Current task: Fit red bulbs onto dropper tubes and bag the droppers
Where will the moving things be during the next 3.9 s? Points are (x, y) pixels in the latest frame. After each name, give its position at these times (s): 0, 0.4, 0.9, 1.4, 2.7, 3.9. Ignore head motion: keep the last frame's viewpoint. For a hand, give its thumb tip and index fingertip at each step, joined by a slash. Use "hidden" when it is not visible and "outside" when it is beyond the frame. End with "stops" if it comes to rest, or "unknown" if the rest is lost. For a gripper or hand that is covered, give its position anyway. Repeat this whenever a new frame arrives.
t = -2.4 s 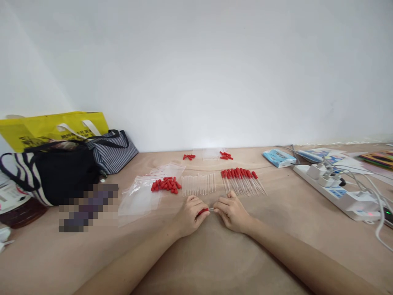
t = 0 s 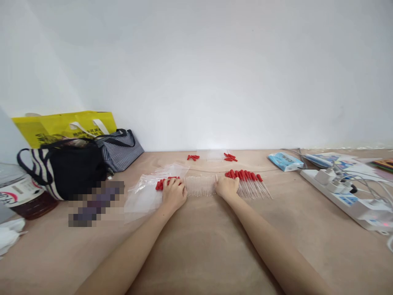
red rubber bulb: hidden hidden (182, 189) (211, 205) (206, 200) (207, 210)
clear dropper tube: hidden (223, 186) (227, 192) (230, 190) (217, 202) (217, 209)
left hand: (184, 188)/(186, 188) (182, 186)/(186, 185) (183, 188)/(186, 188) (201, 205)/(208, 205) (208, 202)/(210, 202) (213, 211)/(213, 214)
right hand: (218, 181)/(220, 187) (225, 187)/(227, 191) (229, 195)/(232, 198) (233, 194)/(227, 189) (223, 206)/(223, 210) (220, 208)/(218, 211)

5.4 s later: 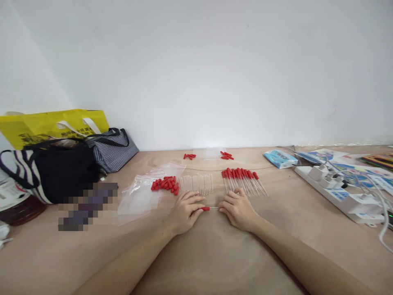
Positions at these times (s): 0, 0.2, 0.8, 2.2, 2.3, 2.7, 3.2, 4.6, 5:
red rubber bulb: (205, 209) (203, 210) (203, 210) (219, 171) (221, 170) (221, 174) stops
clear dropper tube: (216, 208) (215, 208) (215, 209) (225, 181) (224, 178) (223, 182) hidden (224, 185) (224, 185)
clear dropper tube: hidden hidden hidden hidden hidden hidden (212, 183) (215, 198) (213, 200)
left hand: (202, 209)/(207, 210) (205, 211)/(208, 211) (204, 211)/(204, 214) (205, 213)/(207, 211) (205, 214)/(210, 211) (205, 214)/(210, 209) (183, 193)/(182, 195) (201, 203)/(203, 203) (203, 203)/(207, 202)
right hand: (221, 207)/(221, 210) (220, 207)/(220, 209) (220, 209)/(219, 210) (228, 184)/(225, 181) (226, 182)/(223, 178) (221, 183)/(221, 186) (214, 182)/(218, 186) (224, 203)/(216, 201) (222, 205)/(215, 204)

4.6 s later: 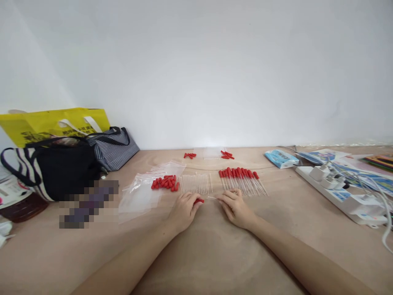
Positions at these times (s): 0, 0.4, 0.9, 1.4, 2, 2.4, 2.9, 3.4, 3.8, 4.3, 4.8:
red rubber bulb: (200, 201) (203, 200) (201, 206) (204, 211) (204, 212) (223, 173) (223, 172) hidden hidden hidden hidden
clear dropper tube: (214, 197) (213, 200) (211, 206) (213, 211) (210, 212) (227, 183) (225, 180) hidden hidden hidden hidden
red rubber bulb: hidden hidden hidden hidden hidden hidden hidden hidden (175, 187) (200, 200) (203, 203)
clear dropper tube: hidden hidden hidden hidden hidden hidden hidden (209, 183) (211, 181) (217, 197) (214, 203)
left hand: (201, 202)/(202, 202) (203, 202)/(207, 201) (205, 206)/(205, 209) (207, 212)/(208, 216) (205, 213)/(206, 213) (201, 209)/(199, 211) (201, 209)/(200, 211) (198, 206)/(197, 208) (177, 188)/(176, 189) (195, 200)/(197, 201) (204, 204)/(206, 205)
right hand: (224, 202)/(215, 200) (221, 204)/(215, 203) (220, 208)/(213, 208) (220, 211)/(216, 214) (215, 214)/(213, 214) (229, 182)/(228, 180) (225, 179)/(225, 181) (211, 180)/(215, 183) (214, 183)/(216, 185) (227, 200)/(220, 199) (223, 202)/(221, 205)

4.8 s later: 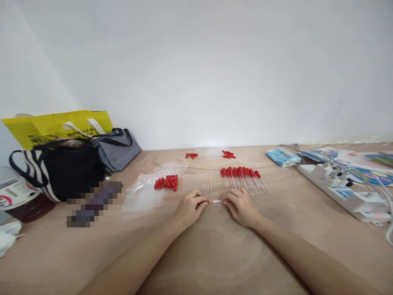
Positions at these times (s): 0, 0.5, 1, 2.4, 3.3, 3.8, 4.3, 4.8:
red rubber bulb: (205, 202) (207, 201) (203, 203) (204, 208) (218, 171) stops
clear dropper tube: (217, 202) (217, 200) (214, 204) (214, 206) (223, 179) (220, 180) hidden hidden
left hand: (207, 203)/(209, 204) (207, 201)/(212, 201) (207, 203)/(208, 207) (210, 208)/(210, 210) (203, 205)/(203, 207) (204, 206)/(204, 208) (170, 178)/(166, 177) (167, 177)/(167, 178)
right hand: (226, 201)/(223, 204) (224, 203)/(223, 205) (222, 206)/(217, 207) (218, 207)/(216, 209) (224, 180)/(223, 177) (219, 179)/(219, 181) (209, 181)/(213, 186) (209, 180)/(212, 186)

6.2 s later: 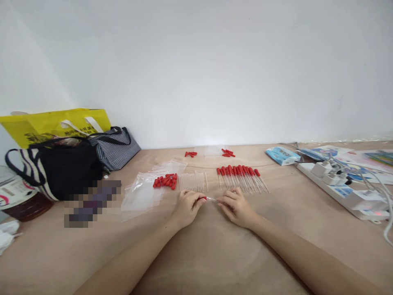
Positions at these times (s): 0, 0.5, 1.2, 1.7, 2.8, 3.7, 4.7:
red rubber bulb: (203, 198) (202, 205) (204, 209) (207, 207) (221, 169) hidden hidden
clear dropper tube: (213, 199) (213, 205) (214, 208) (213, 207) (223, 178) hidden hidden
clear dropper tube: hidden hidden hidden hidden hidden (205, 180) (215, 180)
stack of clear zip bags: (145, 191) (145, 191) (145, 191) (145, 191) (145, 191) (144, 190) (156, 189)
pile of red rubber bulbs: (166, 181) (166, 181) (166, 181) (166, 181) (166, 181) (172, 180) (183, 182)
left hand: (205, 199)/(207, 202) (206, 206)/(206, 208) (208, 209)/(208, 212) (209, 207)/(208, 208) (202, 204)/(202, 206) (179, 178)/(176, 174) (179, 187)/(179, 177)
right hand: (221, 204)/(215, 203) (223, 205)/(217, 209) (217, 207)/(215, 212) (217, 204)/(216, 213) (222, 177)/(222, 178) (206, 181)/(210, 185) (220, 182)/(219, 182)

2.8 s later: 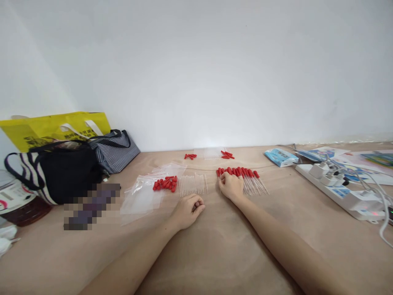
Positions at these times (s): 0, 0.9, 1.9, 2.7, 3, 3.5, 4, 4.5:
red rubber bulb: hidden hidden hidden (183, 179) (199, 206) (201, 207) (202, 203) (200, 207)
clear dropper tube: hidden (205, 182) (215, 182) (212, 204) (212, 205) (212, 206) (213, 202) (212, 207)
stack of clear zip bags: (145, 193) (145, 193) (156, 192) (157, 192) (159, 196) stops
pile of red rubber bulbs: (166, 184) (172, 182) (183, 185) (187, 184) (182, 186) stops
left hand: (202, 207)/(203, 209) (179, 180)/(176, 177) (179, 190)/(179, 180) (184, 179)/(185, 174) (193, 205)/(197, 200) (202, 207)/(204, 209) (203, 204)/(206, 205) (205, 208)/(206, 211)
right hand: (222, 179)/(222, 180) (206, 184)/(210, 187) (220, 184)/(219, 184) (222, 206)/(217, 207) (218, 208)/(221, 204) (218, 205)/(220, 207) (220, 202)/(221, 206) (218, 207)/(217, 211)

